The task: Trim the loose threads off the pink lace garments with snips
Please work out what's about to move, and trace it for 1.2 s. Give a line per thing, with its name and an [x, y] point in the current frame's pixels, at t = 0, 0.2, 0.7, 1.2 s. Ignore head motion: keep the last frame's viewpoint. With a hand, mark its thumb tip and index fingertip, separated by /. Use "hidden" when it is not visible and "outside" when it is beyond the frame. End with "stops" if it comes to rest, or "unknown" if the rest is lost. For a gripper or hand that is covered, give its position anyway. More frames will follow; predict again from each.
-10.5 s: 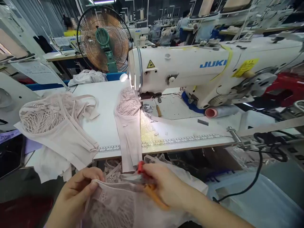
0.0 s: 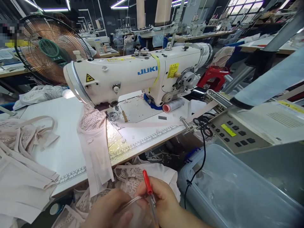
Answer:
left hand: [130, 209]/[133, 208] [135, 199]/[136, 211] [125, 195]/[122, 209] [128, 193]/[123, 206]
right hand: [140, 204]/[140, 202] [141, 202]/[140, 203] [149, 210]/[155, 194] [149, 207]/[159, 194]

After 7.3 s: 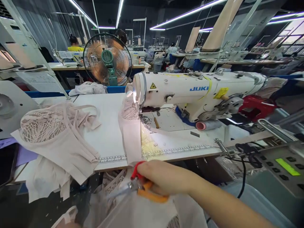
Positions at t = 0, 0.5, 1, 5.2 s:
red and orange handled scissors: [137, 184] [120, 217] [122, 184] hidden
pink lace bra: hidden hidden [139, 221] [171, 227]
right hand: [150, 185]/[144, 186] [142, 225]/[138, 218] [134, 194]/[137, 186] unknown

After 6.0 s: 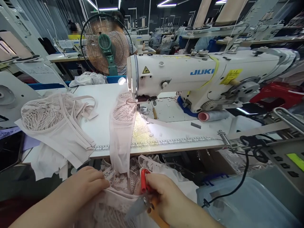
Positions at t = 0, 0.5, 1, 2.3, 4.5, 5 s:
red and orange handled scissors: [146, 198] [151, 201] [156, 204] hidden [145, 199] [146, 225]
pink lace bra: [116, 209] [108, 210] [120, 213] [102, 212] [122, 220] [121, 215]
left hand: [100, 189]/[110, 193] [95, 206]/[95, 201] [96, 188]/[92, 195] [80, 208]/[70, 221] [101, 211]/[94, 223] unknown

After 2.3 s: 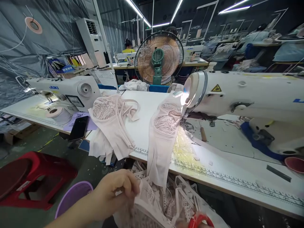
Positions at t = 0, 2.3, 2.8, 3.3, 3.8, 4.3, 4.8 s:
red and orange handled scissors: hidden outside outside [196, 226] outside outside outside
pink lace bra: [150, 212] outside [161, 227] [162, 222] outside outside outside
left hand: [129, 195]/[125, 202] [138, 208]/[132, 216] unknown

